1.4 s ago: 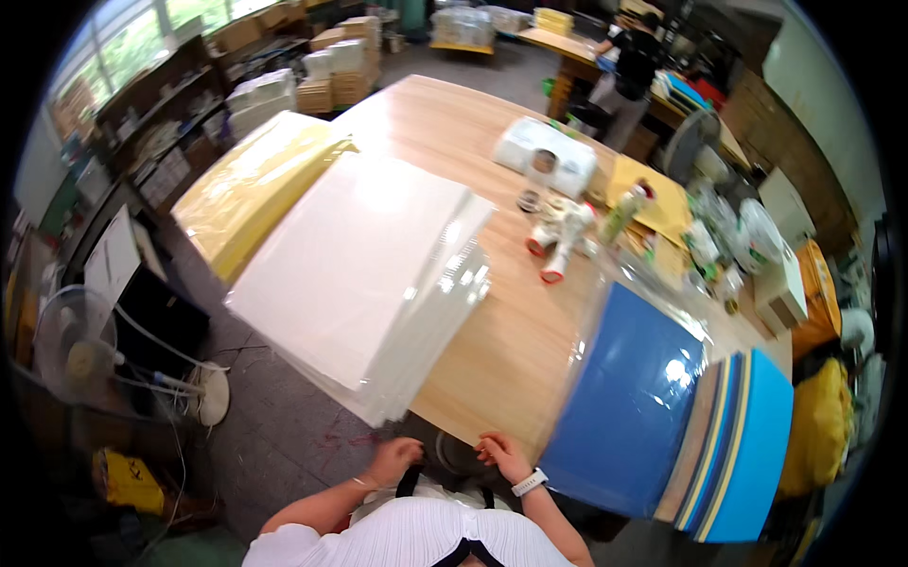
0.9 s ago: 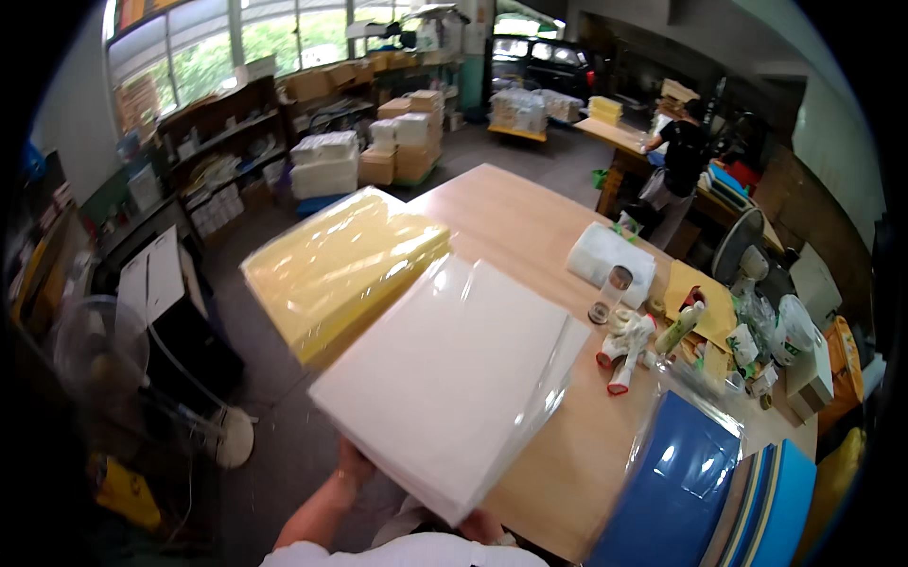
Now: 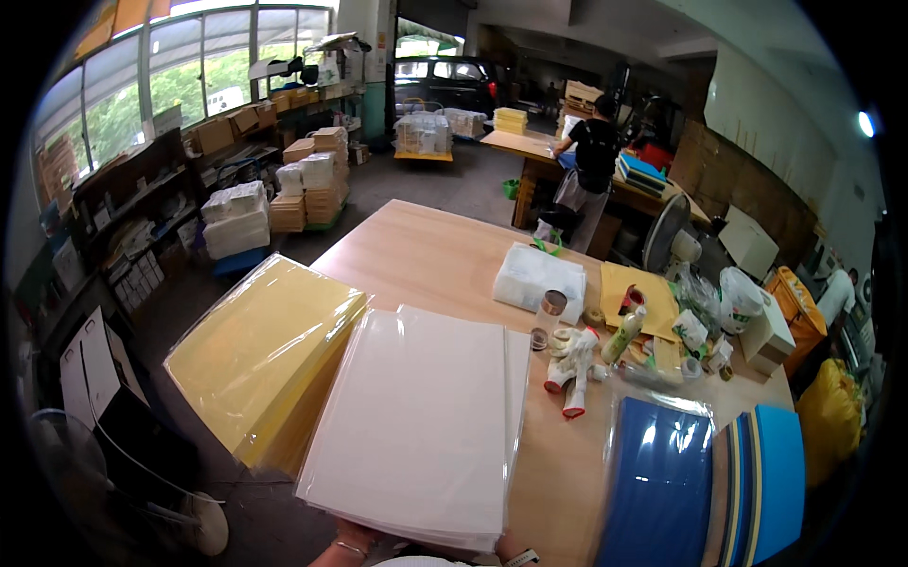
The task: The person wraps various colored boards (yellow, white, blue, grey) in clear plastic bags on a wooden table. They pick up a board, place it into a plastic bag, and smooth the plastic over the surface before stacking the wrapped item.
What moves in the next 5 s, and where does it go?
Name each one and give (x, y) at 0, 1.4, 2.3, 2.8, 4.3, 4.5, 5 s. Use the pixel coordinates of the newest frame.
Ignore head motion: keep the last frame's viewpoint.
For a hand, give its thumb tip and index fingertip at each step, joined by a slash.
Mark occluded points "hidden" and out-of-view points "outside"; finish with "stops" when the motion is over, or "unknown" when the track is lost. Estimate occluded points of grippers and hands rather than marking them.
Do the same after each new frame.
stack of wrapped white boards: (418, 422) (452, 394) (462, 390) stops
stack of wrapped yellow boards: (265, 357) (265, 357) (264, 350) (284, 328) (380, 217) (388, 214) (392, 212)
left hand: (354, 496)/(369, 478) (377, 497)/(392, 495) (251, 417)/(254, 398) (270, 410)/(276, 390) (341, 241)/(361, 246) (351, 234)/(369, 237) (339, 290)/(346, 297)
right hand: (499, 531)/(497, 525) (549, 485)/(545, 484) (310, 488)/(327, 480) (318, 462)/(329, 456) (406, 293)/(410, 296) (416, 286)/(420, 287) (387, 304)/(398, 309)

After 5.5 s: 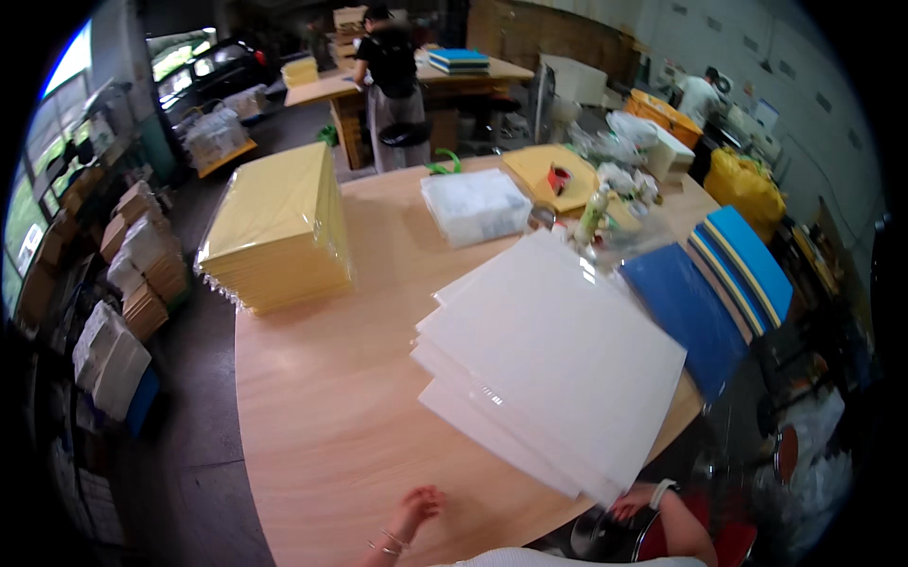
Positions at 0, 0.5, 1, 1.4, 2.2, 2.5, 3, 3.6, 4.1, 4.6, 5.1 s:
stack of wrapped white boards: (553, 361) (546, 368) (543, 367) (499, 388) (316, 472) (297, 476) (313, 481) stops
left hand: (426, 493)/(434, 490) (515, 462)/(530, 449) (515, 465)/(519, 457) (465, 479)/(473, 471) (330, 522)/(344, 516) (299, 506)/(312, 500) (354, 497)/(340, 483) (555, 553)/(542, 535) (703, 384)/(700, 389) (716, 354)/(707, 353) (719, 332)/(711, 334)
right hand: (611, 507)/(610, 512) (595, 343)/(589, 351) (620, 359)/(611, 368) (597, 398)/(587, 406) (470, 471)/(467, 477) (423, 486)/(422, 488) (600, 456)/(591, 465) (706, 402)/(696, 405) (722, 385)/(711, 393) (746, 339)/(733, 339) (731, 317)/(718, 330)

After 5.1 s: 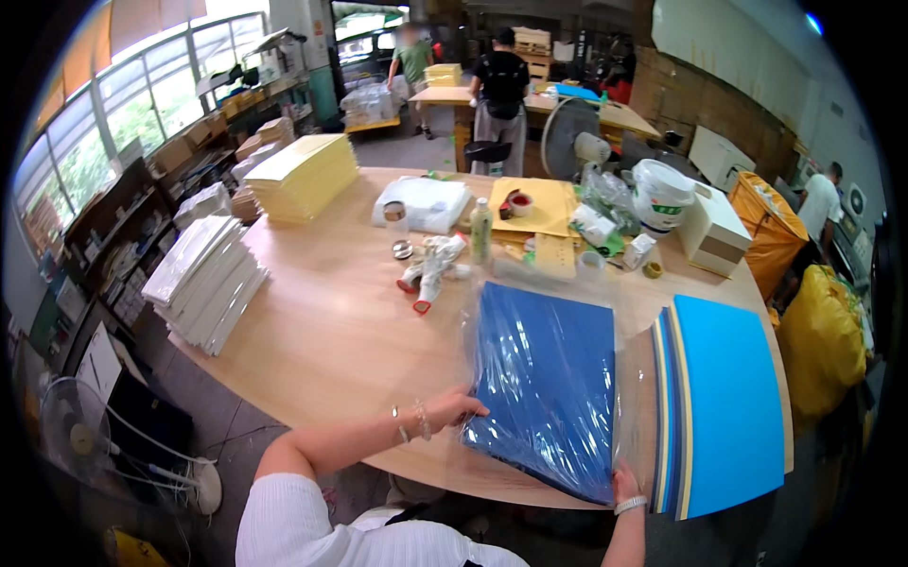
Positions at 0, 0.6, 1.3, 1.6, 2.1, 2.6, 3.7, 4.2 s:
dark blue board in clear plastic: (546, 386) (532, 379) (530, 379) (525, 387) (523, 392) (498, 390) (324, 352) (324, 339)
left hand: (487, 407)/(479, 402) (462, 372)/(463, 375) (437, 368)/(443, 372) (388, 406)/(386, 416) (422, 442)/(426, 434) (405, 420)/(395, 379) (247, 393)/(232, 381) (312, 393)/(294, 372)
right hand: (628, 449)/(603, 454) (615, 475)/(612, 485) (585, 431)/(571, 440) (595, 417)/(587, 419) (607, 419)/(597, 424) (567, 452)/(571, 436) (356, 395)/(372, 400) (676, 511)/(681, 510)

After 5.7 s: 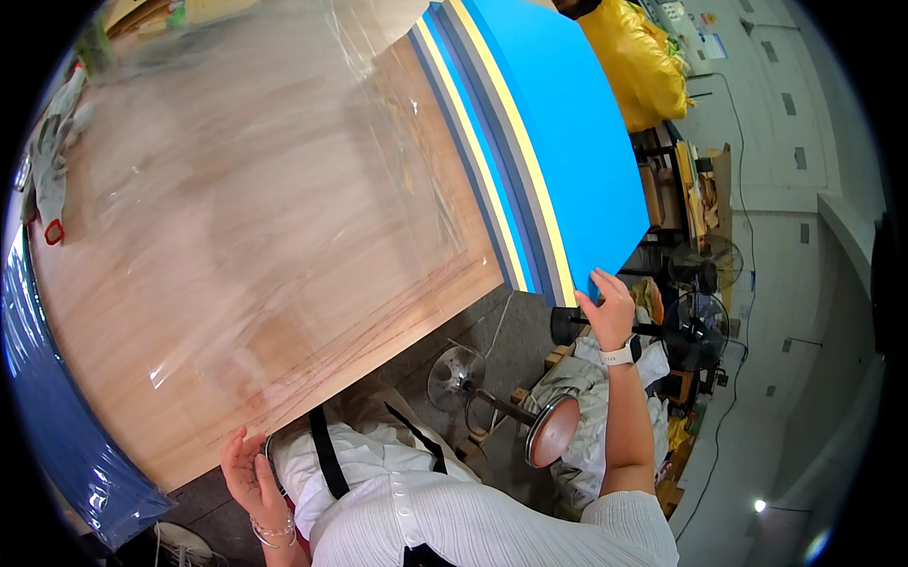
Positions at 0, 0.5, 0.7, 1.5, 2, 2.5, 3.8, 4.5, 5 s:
bright light-blue board: (567, 135) (568, 130) (572, 102) (581, 177) (522, 167) (516, 170) (429, 384) (400, 392) (383, 338)
clear plastic bag: (277, 198) (277, 198) (277, 198) (277, 198) (277, 198) (277, 198) (277, 198) (262, 232) (203, 237)
left hand: (259, 460)/(240, 437) (395, 384)/(402, 360) (578, 195)/(561, 191) (645, 222)/(626, 205) (588, 192)/(570, 183) (555, 228)/(523, 188) (258, 396)/(256, 388) (235, 337)/(226, 332) (151, 392)/(150, 387)
right hand: (583, 295)/(595, 275) (622, 282)/(621, 255) (648, 248)/(645, 231) (683, 237)/(674, 243) (616, 193)/(603, 216) (622, 142)/(607, 151) (505, 409)/(504, 412) (459, 390)/(470, 386) (471, 347)/(486, 356)

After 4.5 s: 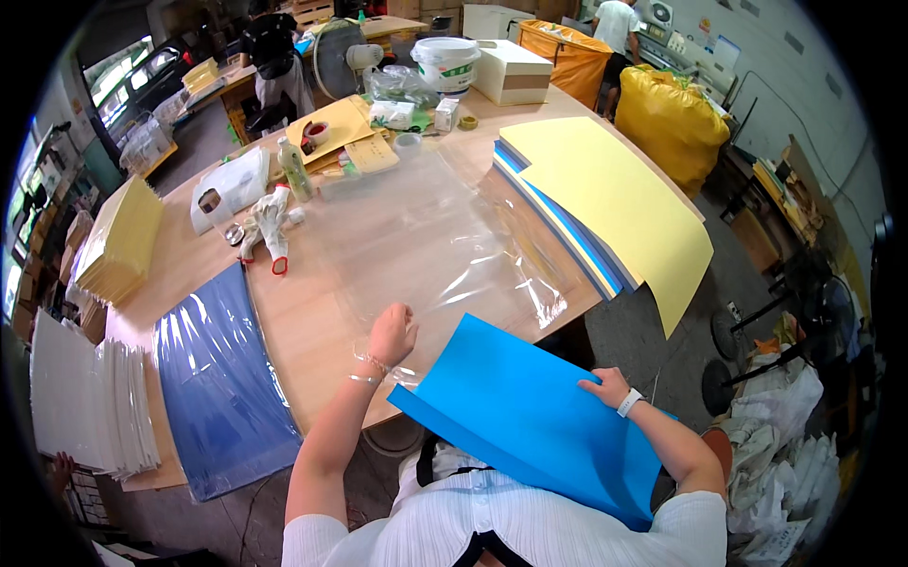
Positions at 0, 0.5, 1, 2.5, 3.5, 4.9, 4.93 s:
bright light-blue board: (539, 414) (520, 374) (522, 361) (467, 294) (460, 315) (443, 286) (443, 286)
clear plastic bag: (433, 262) (397, 257) (392, 244) (411, 201) (438, 274) (446, 291) (446, 292)
left hand: (413, 322)/(407, 318) (341, 351)/(339, 355) (358, 335)/(353, 349) (380, 253)/(370, 250) (394, 362)/(393, 356) (406, 434)/(419, 443) (404, 434)/(419, 442)
right hand: (580, 382)/(594, 387) (583, 346)/(601, 357) (586, 331)/(608, 342) (505, 201)/(511, 202) (544, 290)/(540, 295) (573, 339)/(577, 333) (550, 354)/(554, 350)

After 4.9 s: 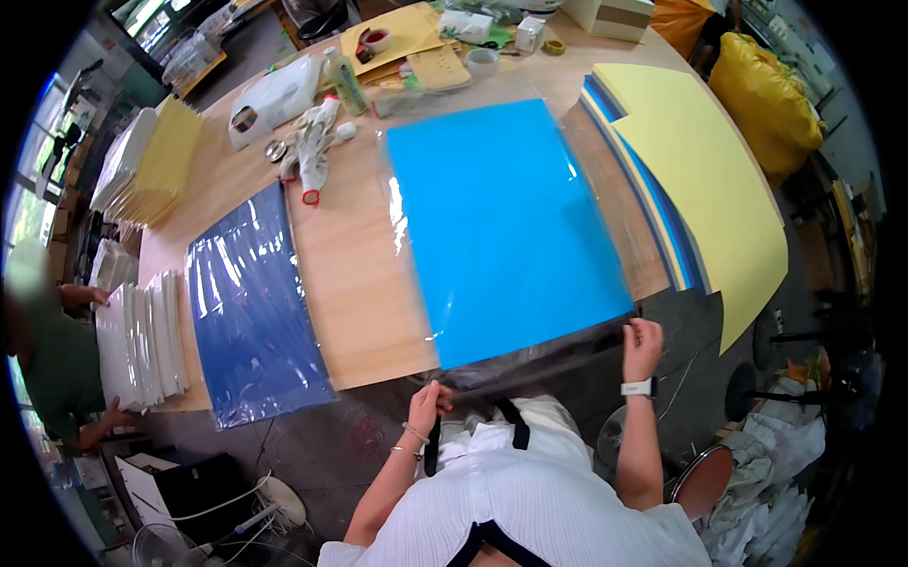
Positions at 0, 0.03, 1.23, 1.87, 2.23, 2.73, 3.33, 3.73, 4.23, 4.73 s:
bright light-blue board: (504, 231) (504, 231) (503, 242) (500, 240) (495, 236) (495, 236) (490, 218) (479, 209) (299, 273) (262, 300)
clear plastic bag: (506, 244) (506, 245) (511, 261) (508, 247) (500, 240) (496, 234) (488, 216) (481, 208) (283, 282) (256, 302)
left hand: (435, 384)/(447, 393) (433, 384)/(447, 392) (407, 389)/(414, 379) (393, 353)/(395, 361) (400, 352)/(395, 348) (422, 391)/(411, 375) (441, 340)/(450, 335) (432, 268)/(413, 261) (251, 408)/(234, 390) (247, 412)/(248, 404)
right hand: (629, 326)/(636, 321) (603, 337)/(608, 334) (624, 346)/(620, 334) (617, 315)/(616, 320) (615, 311)/(613, 315) (608, 306)/(613, 317) (618, 271)/(605, 273) (572, 214)/(550, 224) (408, 258)/(416, 244) (302, 293)/(314, 282)

